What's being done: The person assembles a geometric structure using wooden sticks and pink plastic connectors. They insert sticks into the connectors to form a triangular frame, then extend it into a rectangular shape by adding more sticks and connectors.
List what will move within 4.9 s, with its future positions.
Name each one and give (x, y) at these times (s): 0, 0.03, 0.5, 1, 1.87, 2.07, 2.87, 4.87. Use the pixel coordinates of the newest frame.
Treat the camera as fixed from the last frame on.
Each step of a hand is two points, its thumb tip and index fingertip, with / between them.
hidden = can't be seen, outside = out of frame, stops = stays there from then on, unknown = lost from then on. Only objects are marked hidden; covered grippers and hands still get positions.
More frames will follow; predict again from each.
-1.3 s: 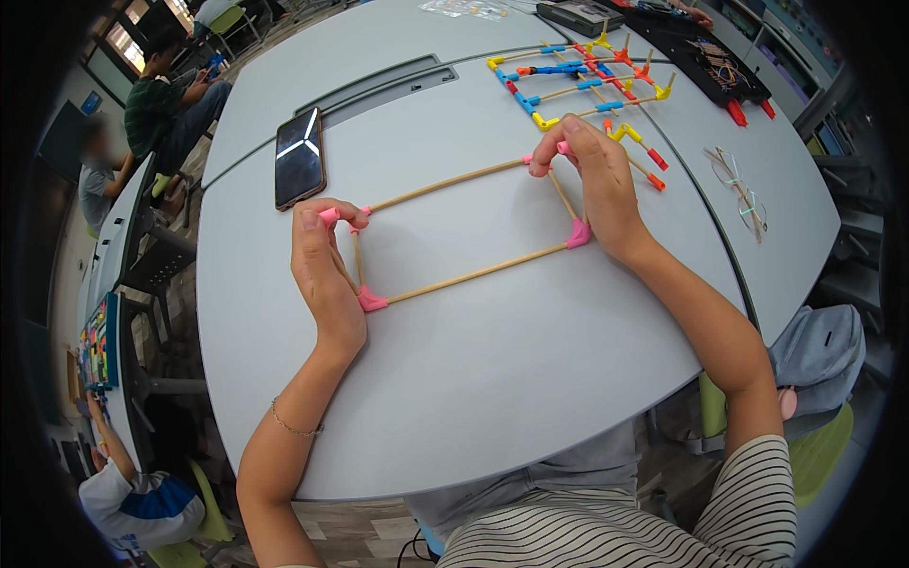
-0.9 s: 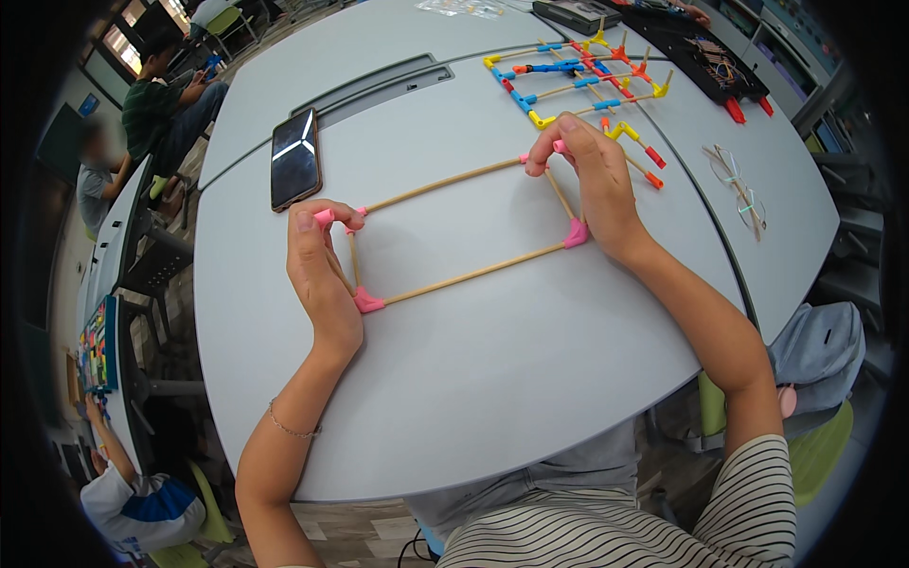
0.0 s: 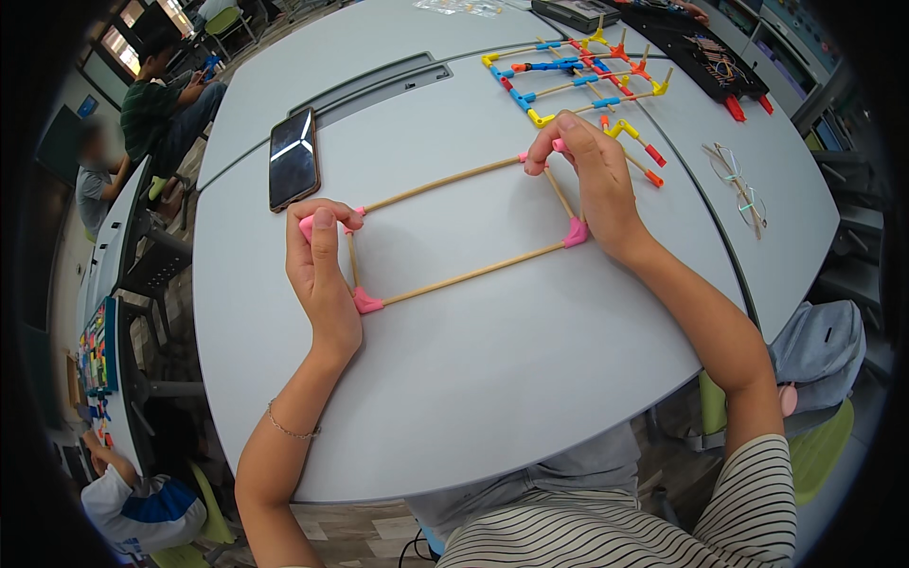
left hand: (318, 213)/(343, 219) (319, 213)/(343, 219) (324, 217)/(344, 217) (331, 215)/(346, 215) (331, 217)/(348, 214) (330, 215)/(347, 215) (357, 212)/(347, 215) (337, 219)/(348, 222)

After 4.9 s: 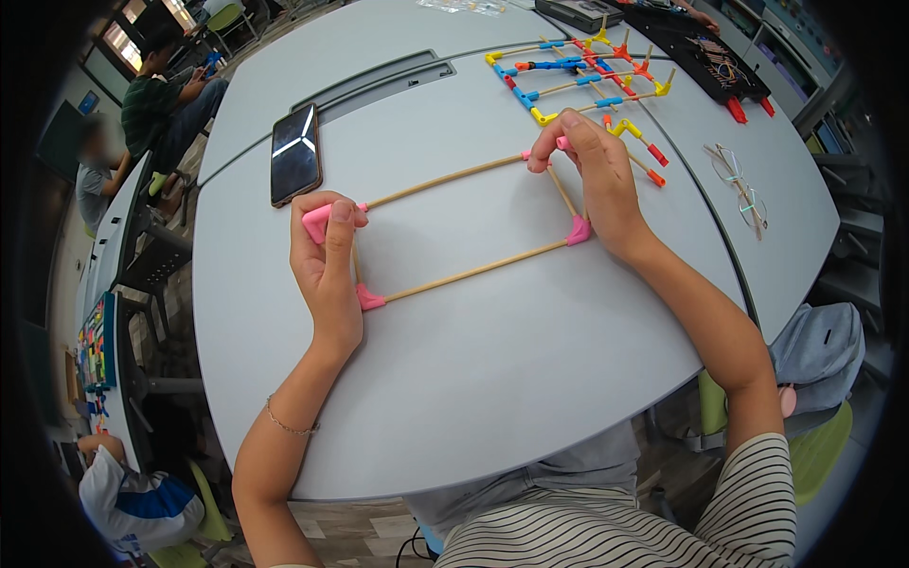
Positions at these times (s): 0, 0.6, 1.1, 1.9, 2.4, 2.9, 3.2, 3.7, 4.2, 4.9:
wooden stick frame with pink connectors: (456, 223) (457, 214) (457, 213) (457, 213) (458, 213) (458, 214) (461, 212) (460, 215) (458, 243) (478, 365)

